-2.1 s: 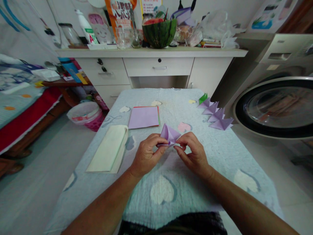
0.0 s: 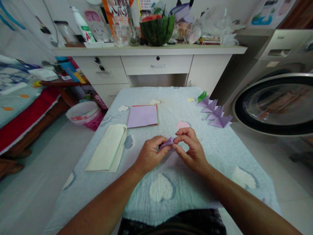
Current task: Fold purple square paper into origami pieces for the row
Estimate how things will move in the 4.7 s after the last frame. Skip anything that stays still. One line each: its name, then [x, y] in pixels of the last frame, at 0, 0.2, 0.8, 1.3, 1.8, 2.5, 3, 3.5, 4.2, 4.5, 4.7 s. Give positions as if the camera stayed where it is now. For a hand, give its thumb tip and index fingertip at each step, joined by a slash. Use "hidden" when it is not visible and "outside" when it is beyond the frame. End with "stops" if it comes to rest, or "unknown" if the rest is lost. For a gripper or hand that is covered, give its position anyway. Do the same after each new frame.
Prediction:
folded purple origami paper: [168, 142] [168, 143] [169, 144] [170, 145] [171, 147] [171, 148] [172, 149] [173, 150] [170, 145] [168, 148] [168, 147]
left hand: [172, 146]/[170, 148] [171, 147]/[170, 149] [172, 147]/[171, 150] [174, 147]/[170, 153] [175, 149]/[169, 156] [176, 152]/[170, 157] [176, 152]/[171, 157] [177, 153]/[171, 158] [170, 142]/[168, 142] [164, 137]/[163, 142] [163, 136]/[161, 143]
right hand: [174, 146]/[174, 145] [175, 145]/[175, 146] [175, 145]/[175, 144] [177, 146]/[175, 145] [178, 146]/[177, 146] [178, 146]/[177, 147] [177, 147]/[177, 147] [181, 144]/[180, 146] [169, 148]/[173, 148] [167, 150]/[171, 148] [167, 150]/[170, 147]

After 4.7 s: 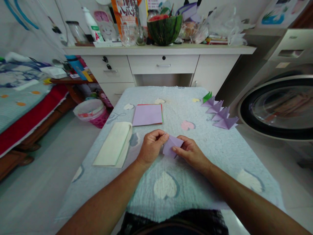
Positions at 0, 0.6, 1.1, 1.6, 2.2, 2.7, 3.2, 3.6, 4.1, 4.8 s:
folded purple origami paper: [173, 146] [174, 143] [175, 141] [172, 145] [176, 139] [174, 137] [169, 135] [169, 133] [172, 134] [174, 135]
left hand: [169, 135]/[167, 142] [175, 140]/[173, 142] [177, 143]/[176, 143] [167, 134]/[166, 140] [177, 143]/[178, 142] [176, 143]/[177, 139] [171, 140]/[170, 137] [170, 140]/[164, 128] [169, 141]/[168, 135] [168, 142]/[170, 138]
right hand: [173, 148]/[175, 146] [173, 147]/[176, 144] [174, 145]/[174, 146] [172, 148]/[173, 149] [176, 143]/[175, 143] [177, 142]/[178, 145] [181, 142]/[179, 135] [182, 143]/[178, 136] [181, 141]/[181, 139] [180, 142]/[177, 142]

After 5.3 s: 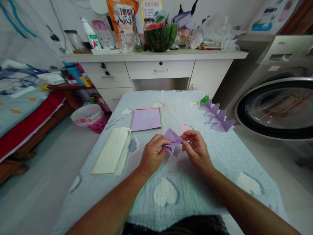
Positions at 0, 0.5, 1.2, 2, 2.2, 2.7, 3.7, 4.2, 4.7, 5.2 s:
folded purple origami paper: [172, 140] [173, 144] [171, 139] [172, 144] [172, 144] [172, 145] [172, 144] [173, 145] [173, 143] [175, 147]
left hand: [166, 147]/[172, 146] [168, 148]/[173, 148] [166, 147]/[171, 145] [169, 149]/[173, 149] [170, 149]/[173, 149] [169, 150]/[175, 149] [170, 150]/[174, 148] [170, 151]/[175, 149] [167, 150]/[176, 148] [171, 152]/[177, 151]
right hand: [183, 142]/[184, 136] [181, 142]/[181, 142] [181, 144]/[182, 144] [182, 145]/[181, 144] [183, 145]/[182, 146] [182, 146]/[178, 144] [183, 147]/[179, 146] [185, 147]/[182, 138] [184, 149]/[177, 147] [184, 148]/[186, 138]

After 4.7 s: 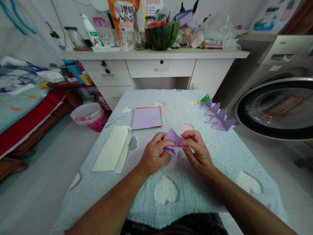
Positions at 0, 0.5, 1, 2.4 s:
right hand: [185, 147]/[178, 145] [184, 146]/[187, 137] [185, 144]/[187, 136] [183, 143]/[184, 140]

